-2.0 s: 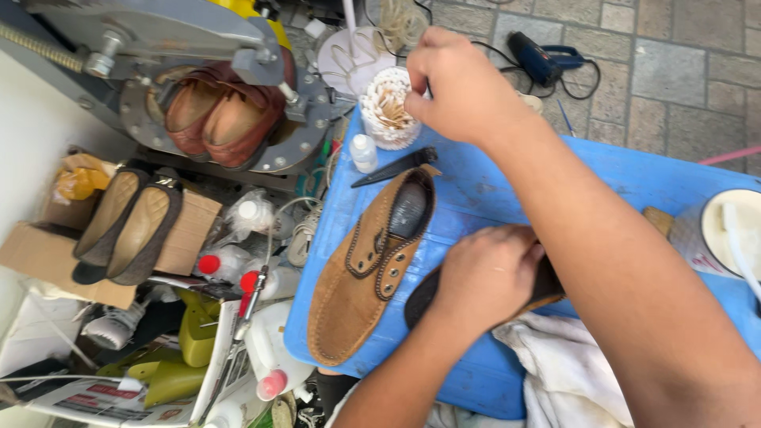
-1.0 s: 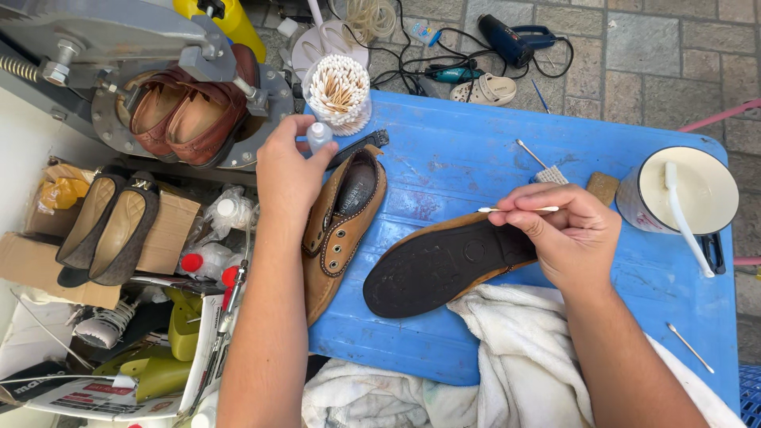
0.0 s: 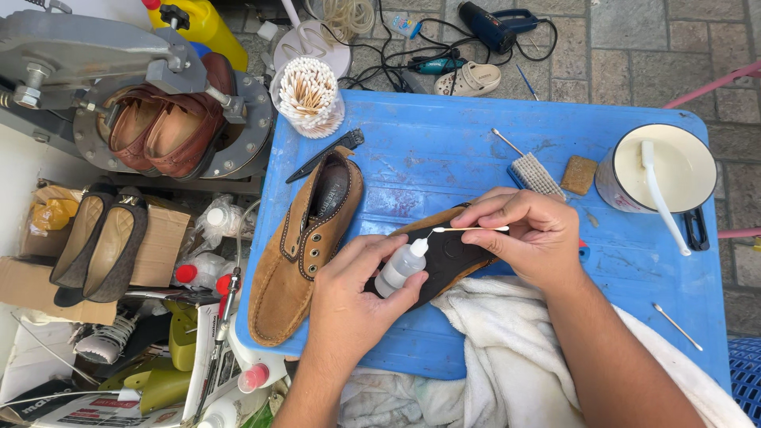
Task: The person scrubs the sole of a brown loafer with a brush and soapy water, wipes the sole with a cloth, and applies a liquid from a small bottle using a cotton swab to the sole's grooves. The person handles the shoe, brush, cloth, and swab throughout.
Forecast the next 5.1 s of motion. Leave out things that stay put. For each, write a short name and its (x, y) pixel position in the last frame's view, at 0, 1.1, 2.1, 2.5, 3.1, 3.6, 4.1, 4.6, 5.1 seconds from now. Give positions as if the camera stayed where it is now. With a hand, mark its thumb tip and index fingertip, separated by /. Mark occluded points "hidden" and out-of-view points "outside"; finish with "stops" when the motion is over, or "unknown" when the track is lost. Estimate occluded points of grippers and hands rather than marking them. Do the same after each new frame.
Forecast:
brown loafer with black sole showing: (459, 251) (459, 251) (459, 251) (459, 251) (465, 241) (474, 243) stops
small clear dropper bottle: (401, 267) (384, 286) (378, 233) (409, 178) (405, 185) stops
wooden cotton swab: (471, 228) (451, 241) (446, 247) (448, 247) (439, 259) (453, 274) (450, 273) (446, 285) (442, 278)
left hand: (420, 275)/(403, 238) (401, 292)/(386, 252) (391, 246)/(363, 213) (418, 181)/(402, 160) (438, 297)/(385, 229) (448, 303)/(396, 244) stops
right hand: (473, 238)/(491, 227) (445, 249)/(466, 242) (440, 255)/(464, 249) (441, 256)/(466, 251) (430, 270)/(454, 271) (439, 269)/(467, 287) (439, 269)/(467, 283) (434, 277)/(466, 293) (429, 276)/(453, 287)

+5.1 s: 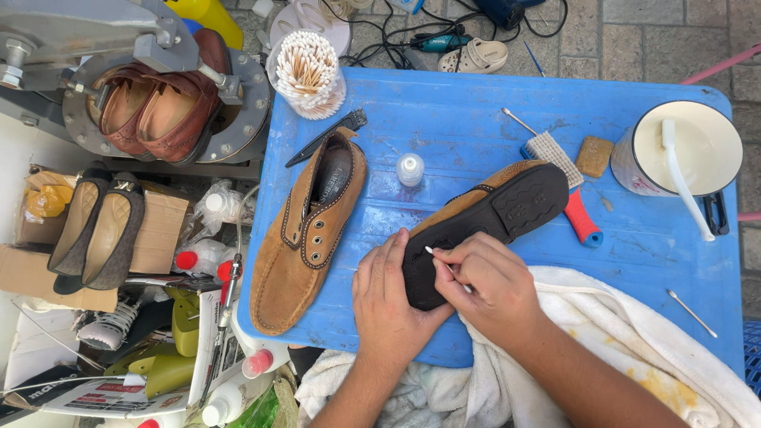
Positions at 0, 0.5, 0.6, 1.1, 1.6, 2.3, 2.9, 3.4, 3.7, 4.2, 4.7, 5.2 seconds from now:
wooden cotton swab: (449, 269) (445, 274) (447, 274) (437, 275) (440, 275) (457, 266) (456, 267) (521, 241) (554, 227) (529, 322) (534, 253) (518, 249)
stained white towel: (553, 357) (553, 357) (553, 357) (553, 357) (553, 357) (553, 357) (553, 357) (553, 357) (553, 357) (587, 378) (572, 371) (572, 371)
left hand: (455, 289)/(400, 231) (452, 292)/(401, 233) (454, 292)/(402, 232) (452, 288)/(370, 235) (453, 292)/(370, 234) (454, 292)/(376, 230) (456, 294)/(386, 231) (450, 294)/(403, 227) (454, 292)/(450, 251) (449, 273)/(439, 255) (483, 266)/(459, 207) (487, 256)/(457, 195)
right hand: (435, 267)/(461, 278) (433, 268)/(464, 286) (433, 269)/(460, 280) (423, 275)/(445, 281) (426, 272)/(455, 285) (445, 256)/(475, 278) (445, 259)/(469, 281) (512, 233)/(531, 262) (554, 229)/(576, 243) (519, 325)/(519, 308) (520, 252)/(527, 240) (512, 256)/(518, 242)

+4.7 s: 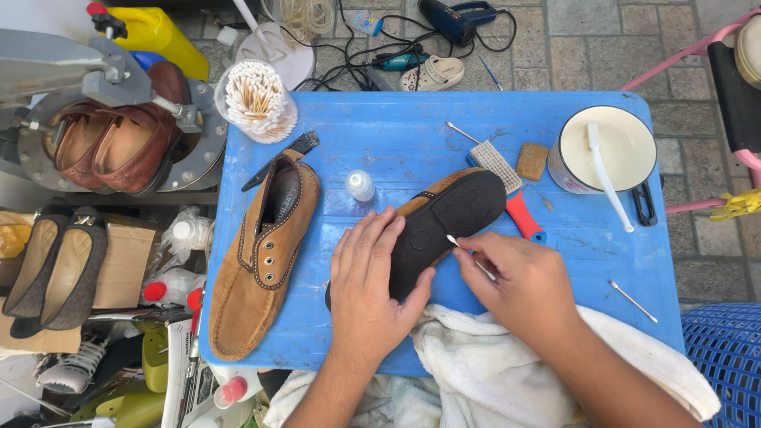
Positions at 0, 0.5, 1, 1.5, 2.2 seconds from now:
wooden cotton swab: (472, 258) (460, 255) (460, 254) (459, 254) (455, 232)
left hand: (426, 274)/(396, 221) (433, 264)/(397, 209) (438, 271)/(401, 207) (439, 275)/(404, 210) (449, 289)/(398, 222)
right hand: (460, 259)/(465, 246) (456, 263)/(459, 249) (456, 260)/(457, 251) (456, 260)/(456, 252) (453, 238)/(454, 230)

